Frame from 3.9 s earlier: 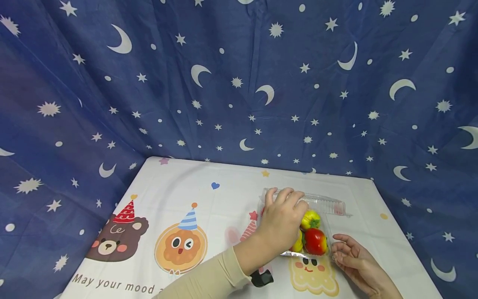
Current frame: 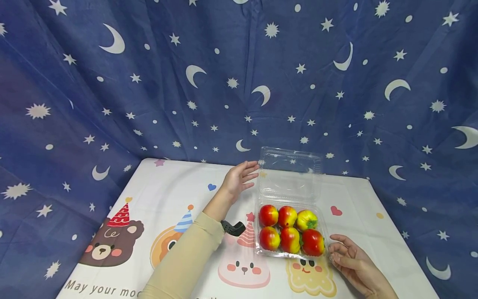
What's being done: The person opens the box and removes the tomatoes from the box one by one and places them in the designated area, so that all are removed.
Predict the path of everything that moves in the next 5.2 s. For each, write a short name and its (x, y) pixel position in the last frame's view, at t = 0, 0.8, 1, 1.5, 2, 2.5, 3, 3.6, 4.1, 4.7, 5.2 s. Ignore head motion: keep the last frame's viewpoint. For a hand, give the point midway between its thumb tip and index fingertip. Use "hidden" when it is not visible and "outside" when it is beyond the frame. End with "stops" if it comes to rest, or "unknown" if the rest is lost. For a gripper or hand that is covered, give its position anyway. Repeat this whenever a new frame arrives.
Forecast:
clear plastic box lid: (291, 174) (285, 181) stops
left hand: (252, 163) (251, 170) (250, 171) (250, 174) (247, 174) (253, 178) (256, 182) (265, 198) (273, 200) (275, 205) (271, 208)
right hand: (330, 245) (330, 244) (330, 244) (330, 243) (329, 243) (329, 242) (328, 239) stops

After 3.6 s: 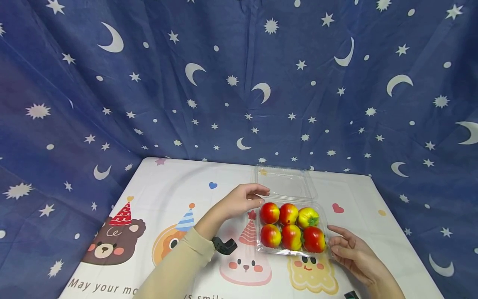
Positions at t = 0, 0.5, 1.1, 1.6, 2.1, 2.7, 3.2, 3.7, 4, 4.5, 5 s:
red and yellow tomato: (270, 213) (270, 213) (270, 213) (270, 213) (270, 213) (270, 213) (270, 213) (270, 212) (270, 211) (271, 208) (268, 203)
left hand: (266, 197) (274, 198) (276, 203) (272, 206) (271, 209) (271, 210) (271, 210) (271, 209) (272, 208) (271, 203) (267, 197)

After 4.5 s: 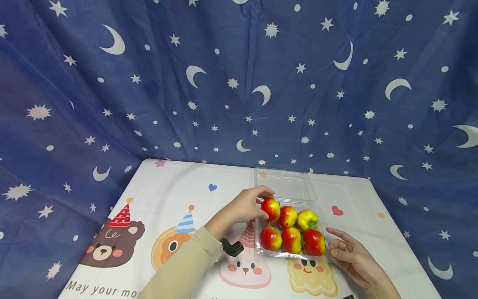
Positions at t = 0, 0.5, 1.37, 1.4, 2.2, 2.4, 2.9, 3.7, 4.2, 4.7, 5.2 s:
red and yellow tomato: (270, 210) (268, 205) (255, 191) (254, 191) (242, 189) (239, 189) (239, 192) (239, 195) stops
left hand: (271, 205) (267, 199) (252, 189) (251, 189) (238, 189) (235, 190) (235, 195) (236, 194) (234, 193) (233, 193) (228, 188)

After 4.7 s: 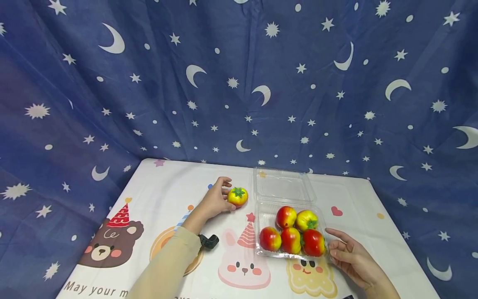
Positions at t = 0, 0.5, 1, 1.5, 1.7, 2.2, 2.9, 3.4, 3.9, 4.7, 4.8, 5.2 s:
left hand: (232, 193) (228, 188) (233, 185) (243, 187) (249, 190) (262, 202) (270, 214) (276, 222) (277, 228) (277, 235) stops

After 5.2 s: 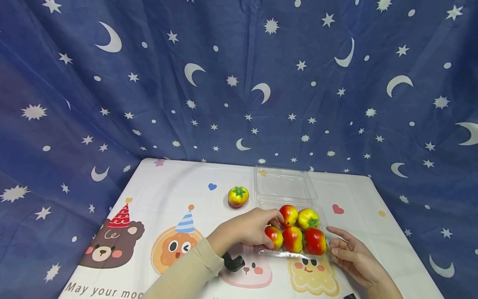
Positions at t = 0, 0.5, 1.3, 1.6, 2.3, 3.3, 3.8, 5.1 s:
red and yellow tomato: (273, 238) (274, 235) (273, 229) (271, 227) (263, 217) (246, 203) (240, 206) (236, 216)
left hand: (277, 235) (277, 232) (275, 223) (272, 222) (263, 214) (245, 200) (239, 202) (235, 212)

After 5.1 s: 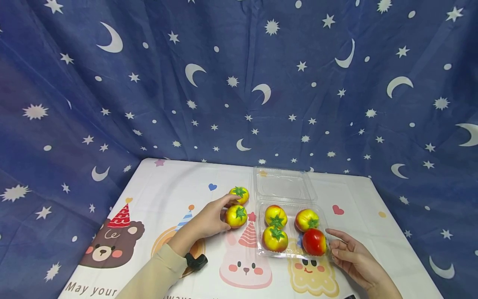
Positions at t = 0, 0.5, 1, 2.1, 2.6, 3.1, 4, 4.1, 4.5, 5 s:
left hand: (235, 213) (235, 215) (236, 213) (237, 205) (233, 209) (231, 212) (234, 210) (233, 208) (235, 205) (243, 202)

